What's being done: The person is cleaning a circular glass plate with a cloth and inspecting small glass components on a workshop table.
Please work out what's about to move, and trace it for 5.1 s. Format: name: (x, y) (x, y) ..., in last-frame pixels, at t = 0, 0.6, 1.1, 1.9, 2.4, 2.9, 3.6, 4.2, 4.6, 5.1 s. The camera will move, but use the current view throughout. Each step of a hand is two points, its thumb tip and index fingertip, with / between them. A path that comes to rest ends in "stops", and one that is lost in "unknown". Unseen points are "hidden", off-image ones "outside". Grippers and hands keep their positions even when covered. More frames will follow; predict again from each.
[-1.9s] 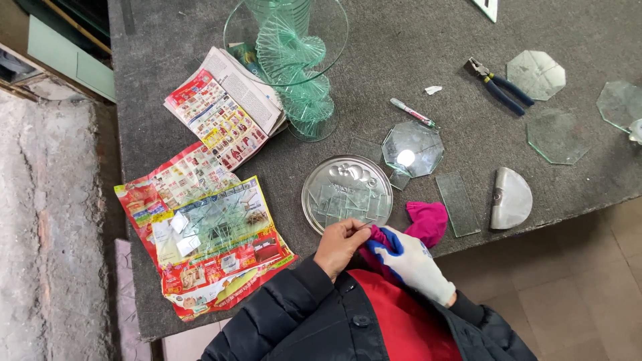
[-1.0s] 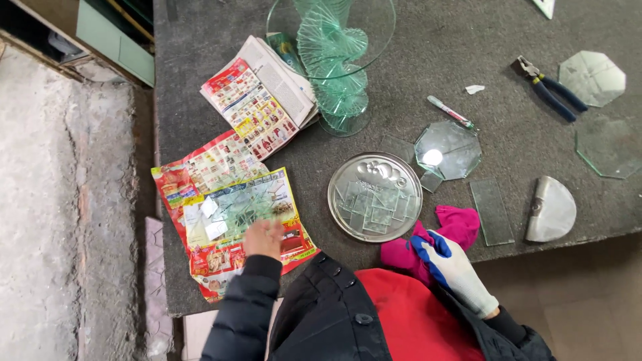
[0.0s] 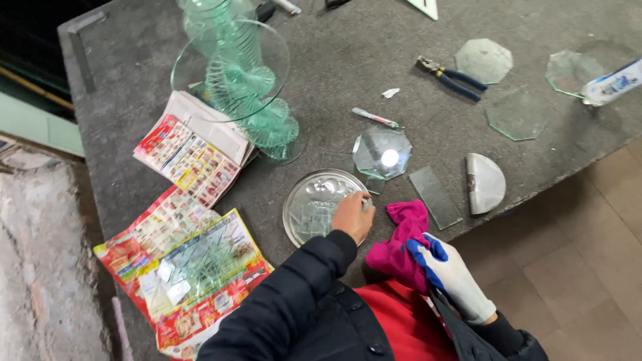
magenta cloth: (399, 246) (418, 241) (439, 229) (430, 218) (396, 232) (369, 225) (363, 222) (369, 229) (375, 240) (374, 236)
small rectangular glass piece: (374, 186) (376, 181) (378, 178) (397, 205) (376, 236) (345, 236) (329, 238) (344, 255) (353, 252) (344, 247)
left hand: (372, 207)/(368, 199) (388, 186)/(368, 171) (385, 197)/(380, 185) (392, 202)/(389, 203) (377, 237)/(377, 238) (347, 238)/(348, 239) (326, 233)/(329, 235) (361, 257)/(361, 256) (351, 249)/(354, 245) (335, 232)/(336, 241)
right hand: (411, 242)/(414, 254) (444, 246)/(453, 261) (458, 213)/(473, 226) (446, 181)/(437, 193) (378, 230)/(374, 225) (371, 228)/(371, 212) (370, 226)/(364, 218) (349, 236)/(362, 250) (364, 249)/(375, 267) (376, 225)/(367, 249)

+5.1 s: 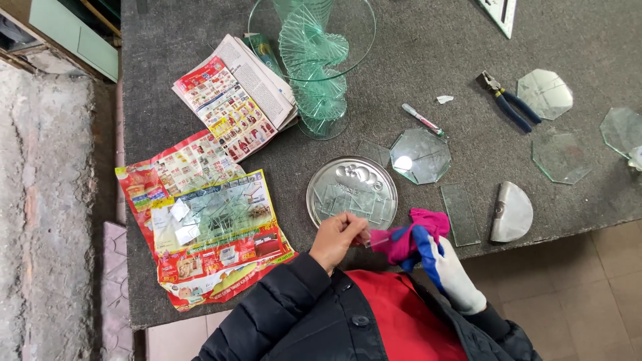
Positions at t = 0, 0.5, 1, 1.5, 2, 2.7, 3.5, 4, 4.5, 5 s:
magenta cloth: (409, 237) (409, 237) (412, 228) (408, 235) (402, 231) (401, 233) (403, 228) (401, 233) (395, 238) (421, 229)
small rectangular glass piece: (377, 239) (383, 243) (371, 233) (377, 238) (372, 231) (373, 230) (370, 226) (370, 224) (260, 223) hidden
left hand: (366, 222)/(365, 231) (379, 243)/(377, 239) (363, 225)/(363, 222) (373, 242)/(374, 237) (369, 236)/(367, 227) (370, 234)/(368, 229) (373, 233)/(368, 227) (371, 233)/(367, 230) (273, 226)/(274, 224) (306, 241)/(307, 233)
right hand: (416, 227)/(396, 247) (375, 257)/(378, 244) (407, 229)/(391, 228) (382, 246)/(383, 233) (376, 232)/(375, 226) (376, 238)/(382, 218) (388, 229)/(387, 228) (379, 238)/(377, 228) (397, 234)/(393, 234) (445, 216)/(430, 216)

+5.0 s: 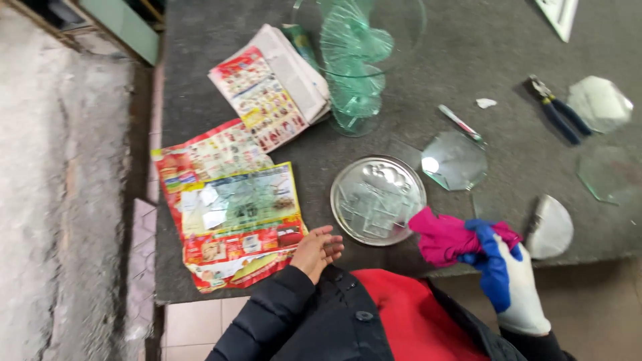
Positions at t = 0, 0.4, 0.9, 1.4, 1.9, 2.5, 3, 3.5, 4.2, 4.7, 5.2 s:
magenta cloth: (451, 237) (464, 241) (473, 247) (479, 249) (474, 250) (471, 248) (475, 249) (472, 249) (461, 237) (447, 244) (442, 237)
small rectangular glass piece: hidden hidden hidden hidden hidden hidden hidden (418, 213) (418, 224) (413, 236) (411, 234)
left hand: (328, 236)/(329, 227) (354, 219)/(358, 217) (388, 199)/(389, 198) (394, 201)/(388, 184) (394, 206)/(382, 180) (399, 206)/(386, 179) (411, 220)/(412, 196) (414, 217)/(417, 206) (421, 239)/(421, 217) (415, 246)/(412, 234) (412, 260)/(410, 250)
right hand: (479, 226)/(462, 224) (498, 235)/(482, 230) (514, 250)/(490, 244) (524, 255)/(502, 249) (514, 257)/(493, 250) (508, 257)/(490, 249) (512, 258)/(491, 250) (511, 257)/(490, 250) (453, 244)/(447, 214) (424, 257)/(424, 247) (403, 229)/(404, 221)

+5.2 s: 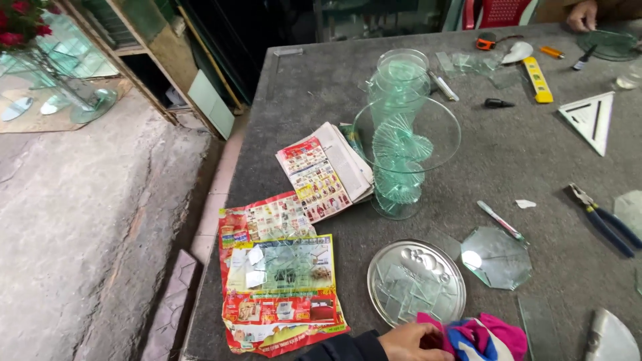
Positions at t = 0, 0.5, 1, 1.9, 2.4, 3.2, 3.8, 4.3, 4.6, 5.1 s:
magenta cloth: (481, 335) (478, 332) (486, 339) (468, 327) (479, 337) (479, 342) (471, 334) (477, 341) stops
small rectangular glass piece: (447, 325) (444, 321) (455, 340) (443, 310) (452, 331) (456, 334) (445, 319) (443, 340) (448, 337) (447, 337)
left hand: (449, 355)/(446, 344) (435, 324)/(441, 317) (450, 338)/(441, 338) (431, 304)/(431, 310) (444, 330)/(441, 328) (445, 331)/(444, 331) (435, 317)/(435, 315) (435, 341)/(435, 334) (437, 337)/(438, 335) (438, 336)/(437, 336)
right hand: (439, 319)/(440, 310) (465, 336)/(456, 335) (455, 355)/(462, 355) (483, 327)/(464, 315) (446, 343)/(447, 343) (459, 337)/(468, 353) (461, 333)/(447, 322) (436, 354)/(441, 342) (445, 344)/(455, 357) (443, 345)/(455, 358)

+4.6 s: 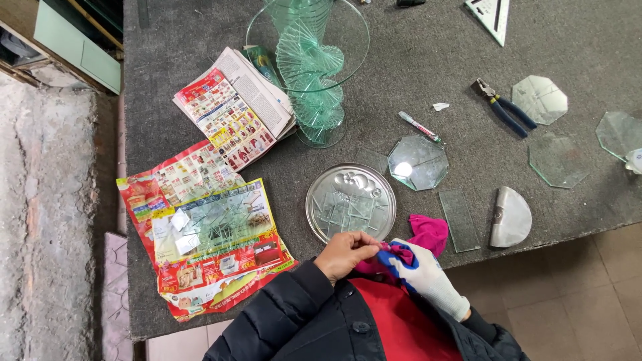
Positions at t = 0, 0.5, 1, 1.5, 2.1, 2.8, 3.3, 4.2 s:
magenta cloth: (409, 245) (407, 245) (403, 241) (396, 244) (407, 244) (426, 238) (436, 246) (442, 249)
small rectangular glass piece: (385, 248) (384, 248) (376, 237) (370, 231) (275, 220) hidden hidden hidden
left hand: (377, 250)/(378, 248) (377, 249)/(376, 250) (374, 235)/(372, 238) (361, 229)/(362, 230) (286, 227)/(287, 221) (318, 237)/(317, 228) (330, 219)/(322, 212) (353, 237)/(353, 220)
right hand: (382, 255)/(393, 263) (381, 257)/(392, 265) (374, 247)/(373, 244) (401, 232)/(394, 235) (430, 229)/(418, 219) (460, 219)/(442, 217) (477, 229)/(463, 227) (477, 236)/(470, 230)

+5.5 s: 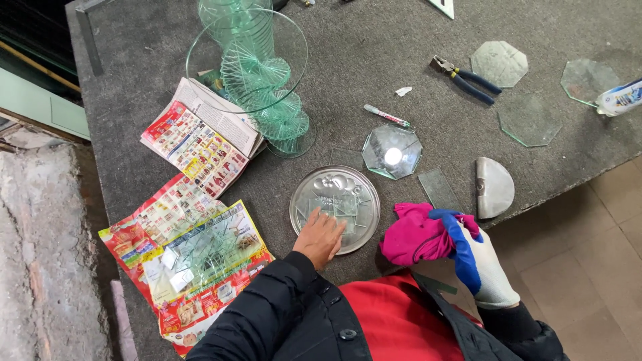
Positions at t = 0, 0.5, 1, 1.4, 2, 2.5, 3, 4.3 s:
magenta cloth: (419, 235) (416, 235) (411, 230) (401, 225) (402, 229) (397, 234) (399, 236) (395, 240)
small rectangular glass piece: hidden (330, 214) (368, 247) (388, 246) (388, 238) (386, 249) stops
left hand: (341, 237)/(343, 223) (334, 216)/(332, 216) (364, 234)/(362, 234) (383, 234)/(382, 237) (381, 236)/(378, 242) (378, 239)/(375, 239) (377, 238)/(374, 237) (370, 235)/(371, 234)
right hand: (441, 211)/(436, 209) (447, 216)/(428, 214) (440, 215)/(414, 192) (425, 224)/(396, 197) (390, 254)/(384, 233) (398, 231)/(390, 232) (401, 233)/(399, 238) (396, 247)/(386, 236)

